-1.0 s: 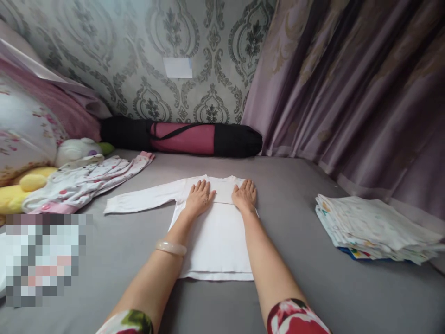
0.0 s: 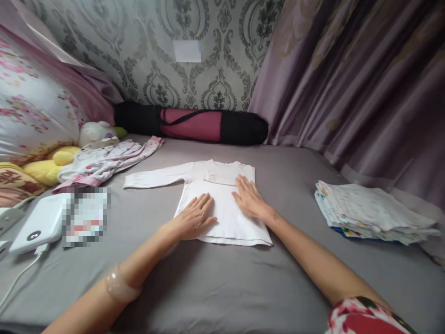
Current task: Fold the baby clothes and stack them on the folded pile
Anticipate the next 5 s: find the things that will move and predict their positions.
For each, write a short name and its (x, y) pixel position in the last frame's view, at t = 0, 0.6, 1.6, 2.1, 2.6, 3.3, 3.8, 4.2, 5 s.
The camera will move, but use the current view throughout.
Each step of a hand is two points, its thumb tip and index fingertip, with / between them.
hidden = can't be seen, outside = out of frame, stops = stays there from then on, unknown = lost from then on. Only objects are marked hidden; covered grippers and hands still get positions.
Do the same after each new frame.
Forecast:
left hand: (216, 218)/(214, 200) (213, 223)/(217, 209) (143, 173)/(138, 174) (135, 178)/(123, 180) unknown
right hand: (234, 193)/(237, 180) (241, 231)/(231, 221) (228, 172)/(229, 164) (209, 174)/(211, 167) (194, 168)/(192, 168) (182, 178)/(192, 162) (184, 180)/(191, 164) (230, 156)/(215, 164) (234, 170)/(230, 165)

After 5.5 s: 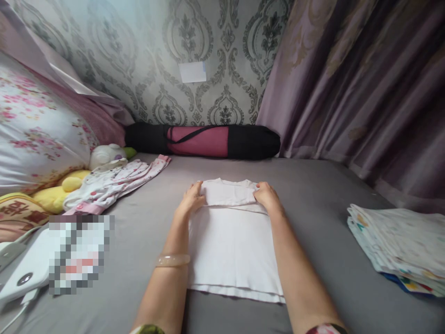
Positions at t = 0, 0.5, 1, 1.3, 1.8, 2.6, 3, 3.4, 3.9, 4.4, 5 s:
left hand: (201, 198)/(204, 182) (218, 192)/(218, 184) (218, 192)/(209, 184) (219, 192)/(209, 184) (212, 196)/(208, 186) (230, 194)/(225, 182) (224, 192)/(220, 182) (219, 191)/(214, 181) (228, 202)/(225, 190) (228, 214)/(229, 199) (211, 234)/(215, 214)
right hand: (255, 193)/(252, 188) (220, 198)/(219, 188) (227, 196)/(235, 185) (232, 196)/(238, 186) (240, 199)/(240, 188) (238, 191)/(244, 181) (242, 189)/(246, 181) (246, 191)/(248, 181) (239, 200)/(236, 190) (239, 211)/(235, 198) (253, 244)/(248, 222)

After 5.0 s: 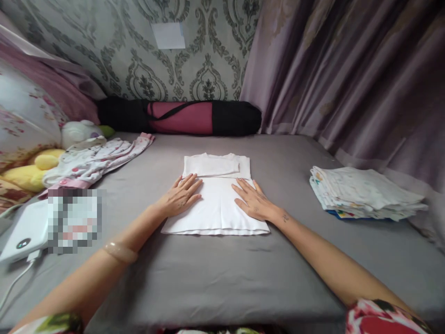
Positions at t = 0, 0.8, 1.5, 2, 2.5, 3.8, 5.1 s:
white long-sleeved baby shirt: (216, 192) (216, 192) (217, 194) (217, 193) (217, 179) (220, 170) (218, 170)
left hand: (200, 196)/(203, 182) (219, 221)/(222, 203) (173, 235)/(182, 225) (166, 226)/(178, 224) (178, 178)/(177, 184) (189, 157)/(187, 159) (218, 165)/(216, 159)
right hand: (236, 200)/(232, 186) (222, 229)/(215, 211) (263, 238)/(251, 228) (271, 231)/(255, 223) (260, 184)/(256, 185) (250, 161)/(252, 163) (222, 168)/(221, 159)

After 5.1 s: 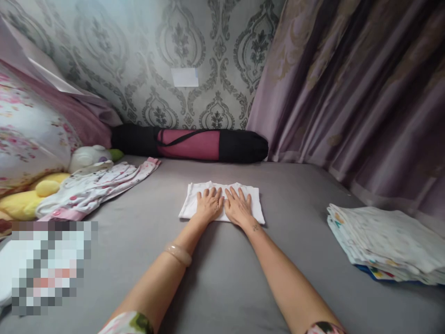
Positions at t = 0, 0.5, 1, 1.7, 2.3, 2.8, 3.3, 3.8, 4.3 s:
left hand: (222, 197)/(221, 189) (212, 196)/(203, 187) (206, 192)/(196, 185) (209, 194)/(200, 187) (219, 199)/(214, 189) (204, 192)/(206, 187) (197, 191)/(201, 184) (189, 184)/(192, 179) (187, 185)/(191, 180)
right hand: (227, 200)/(225, 189) (238, 197)/(247, 189) (242, 196)/(251, 189) (239, 197)/(246, 189) (232, 199)/(234, 190) (217, 194)/(221, 184) (213, 196)/(219, 187) unknown

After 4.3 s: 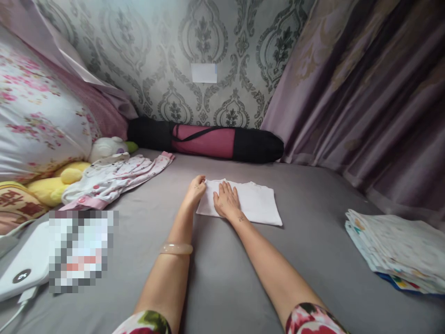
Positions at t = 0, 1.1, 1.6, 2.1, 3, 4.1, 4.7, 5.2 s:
left hand: (203, 182)/(206, 177) (198, 179)/(200, 175) (208, 179)/(211, 175) (230, 198)/(232, 189) (228, 194)/(223, 186) (219, 190)/(212, 183) (219, 186)/(213, 184) (213, 185)/(215, 180)
right hand: (214, 192)/(220, 183) (197, 192)/(203, 182) (213, 189)/(216, 180) (234, 198)/(234, 187) (245, 196)/(246, 187) (259, 193)/(264, 187) (259, 194)/(263, 187) (261, 190)/(261, 184)

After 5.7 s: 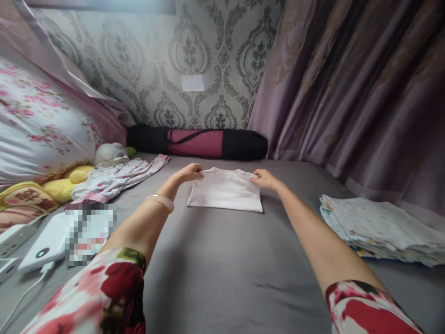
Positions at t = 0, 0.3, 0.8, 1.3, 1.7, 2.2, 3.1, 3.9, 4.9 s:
white long-sleeved baby shirt: (225, 189) (226, 177) (223, 213) stops
left hand: (202, 177)/(203, 175) (199, 165)/(200, 162) (184, 221)/(196, 219) (198, 218)/(203, 215) (223, 212)/(222, 200) (224, 211)/(222, 201) (213, 204)/(213, 195) (223, 212)/(220, 201) (211, 205)/(202, 196)
right hand: (252, 180)/(251, 178) (258, 171)/(257, 168) (265, 226)/(255, 225) (258, 222)/(246, 217) (226, 213)/(224, 199) (226, 212)/(224, 200) (221, 209)/(220, 195) (226, 211)/(226, 198) (231, 208)/(232, 198)

